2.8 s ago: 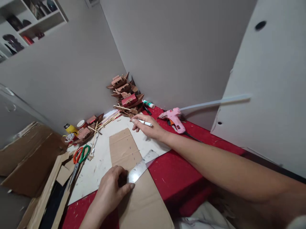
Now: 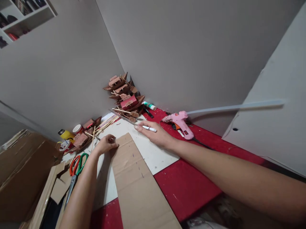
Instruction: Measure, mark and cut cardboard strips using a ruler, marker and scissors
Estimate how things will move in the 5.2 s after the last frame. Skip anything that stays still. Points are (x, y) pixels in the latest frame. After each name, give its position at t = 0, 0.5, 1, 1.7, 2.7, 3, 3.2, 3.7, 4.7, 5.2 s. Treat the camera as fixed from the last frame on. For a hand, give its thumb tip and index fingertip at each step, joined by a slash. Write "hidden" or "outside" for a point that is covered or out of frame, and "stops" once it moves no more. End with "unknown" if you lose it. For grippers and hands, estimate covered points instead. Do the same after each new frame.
long brown cardboard strip: (137, 184) (130, 177) (124, 168) (131, 176) (133, 168) (135, 167) (129, 165) (127, 163) stops
clear plastic ruler: (126, 119) (126, 118) (126, 120) (117, 141) (121, 140) (119, 138) (116, 138) (116, 139) (115, 142) (115, 142)
white marker with purple tip: (148, 128) (150, 129) (151, 128) (148, 137) (150, 132) (149, 128) (161, 115) (155, 121) (156, 122) (158, 123)
left hand: (116, 139)/(116, 137) (104, 132)/(106, 132) (77, 128)/(80, 126) (90, 133)/(95, 132) (95, 140)/(107, 147) (105, 144)/(110, 139) (100, 144)/(105, 137) (99, 146)/(102, 139) (100, 147)/(103, 142) (100, 147)/(103, 142)
right hand: (135, 127)/(138, 131) (136, 126)/(137, 130) (136, 124)/(136, 129) (136, 144)/(131, 134) (137, 139)/(134, 128) (138, 135)/(133, 121) (144, 117)/(144, 107) (139, 121)/(143, 124) (139, 123)/(143, 126) (140, 123)/(142, 127)

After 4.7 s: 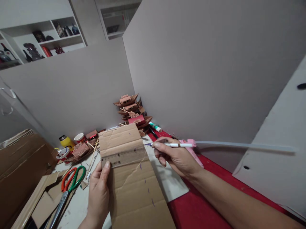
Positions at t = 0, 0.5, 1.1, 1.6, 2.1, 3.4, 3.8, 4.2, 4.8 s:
long brown cardboard strip: (132, 186) (132, 185) (132, 186) (131, 190) (129, 193) (133, 188) (135, 184) (138, 183) (139, 182)
clear plastic ruler: (124, 158) (124, 158) (125, 158) (125, 159) (123, 162) (127, 158) (133, 143) (131, 141) (130, 141)
white marker with purple tip: (171, 145) (172, 147) (172, 145) (168, 146) (166, 147) (169, 142) (179, 136) (179, 136) (179, 134)
left hand: (110, 161)/(111, 155) (111, 160)/(111, 156) (110, 162)/(111, 156) (110, 164)/(113, 156) (110, 166)/(116, 160) (114, 168)/(115, 160) (119, 169)/(113, 160) stops
right hand: (154, 143)/(155, 146) (154, 144)/(155, 148) (154, 142)/(155, 147) (152, 144)/(154, 147) (151, 145)/(154, 147) (154, 141)/(157, 143) (164, 132)/(165, 133) (165, 131)/(163, 134) (165, 129)/(164, 132)

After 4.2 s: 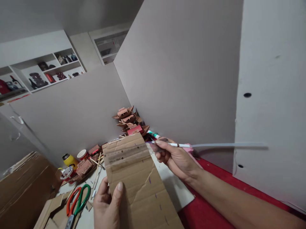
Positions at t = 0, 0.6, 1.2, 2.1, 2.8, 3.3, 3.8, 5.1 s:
long brown cardboard strip: (140, 194) (141, 193) (140, 193) (141, 195) (144, 200) (134, 198) (126, 197) (123, 197)
clear plastic ruler: (130, 153) (129, 153) (128, 153) (129, 154) (132, 148) (129, 176) (124, 194) (121, 194)
white marker with purple tip: (171, 144) (170, 142) (171, 141) (170, 142) (173, 140) (162, 155) (155, 165) (156, 164)
left hand: (123, 181)/(115, 173) (123, 181)/(114, 172) (122, 181)/(114, 173) (123, 181)/(114, 173) (131, 201)/(126, 193) unknown
right hand: (157, 141)/(158, 143) (157, 140)/(158, 142) (156, 138)/(158, 140) (156, 139)/(157, 140) (159, 137)/(160, 138) (150, 156)/(153, 157) (143, 167)/(147, 168) (142, 166)/(146, 169)

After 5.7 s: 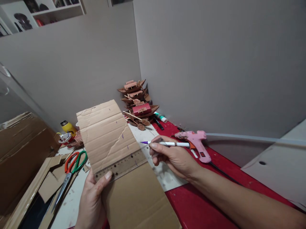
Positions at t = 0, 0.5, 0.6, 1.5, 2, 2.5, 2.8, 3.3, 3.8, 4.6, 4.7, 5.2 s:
clear plastic ruler: (121, 166) (124, 167) (122, 169) (124, 167) (125, 171) (125, 175) (125, 174) (125, 174) (125, 174) (124, 172) (124, 172) (128, 172)
white marker with purple tip: (166, 144) (166, 145) (165, 145) (165, 145) (164, 147) (162, 148) (163, 148) (164, 148) (165, 147) (163, 148) (164, 148) (163, 152)
left hand: (112, 171)/(103, 155) (112, 172)/(104, 154) (110, 172)/(106, 155) (100, 164)/(102, 159) (94, 161)/(97, 154) unknown
right hand: (150, 144)/(153, 146) (150, 145)/(152, 147) (150, 146)/(152, 147) (151, 146)/(153, 148) (149, 148)/(152, 151) (147, 150)/(150, 152) (148, 149)/(151, 151) (148, 149)/(151, 151) (148, 148)/(152, 150) (149, 147)/(150, 150) (149, 148)/(150, 150) (145, 153)/(146, 154)

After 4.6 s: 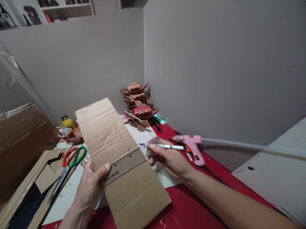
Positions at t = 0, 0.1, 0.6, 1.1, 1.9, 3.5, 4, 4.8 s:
long brown cardboard strip: (120, 163) (120, 163) (123, 163) (130, 169) (134, 168) stops
clear plastic ruler: (123, 167) (124, 167) (127, 167) (132, 174) (163, 134) (127, 174) (125, 173) (124, 174)
white marker with purple tip: (162, 146) (162, 146) (161, 150) (163, 146) (187, 138) (158, 148) (150, 164) (150, 156)
left hand: (110, 161)/(101, 145) (110, 161)/(101, 145) (114, 164)/(104, 146) (106, 155)/(103, 147) (131, 186)/(133, 187) unknown
right hand: (149, 144)/(149, 148) (148, 145)/(149, 148) (144, 150)/(145, 151) (146, 149)/(146, 148) (162, 130)/(165, 133) (143, 151)/(144, 149) (144, 169)/(137, 158) (141, 163)/(139, 153)

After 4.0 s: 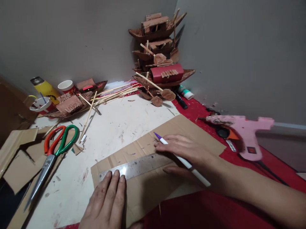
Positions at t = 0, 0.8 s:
white marker with purple tip: (182, 159) (177, 146)
left hand: (131, 215)/(124, 179) (136, 220)/(122, 183)
right hand: (167, 164)/(157, 148) (162, 155)/(156, 137)

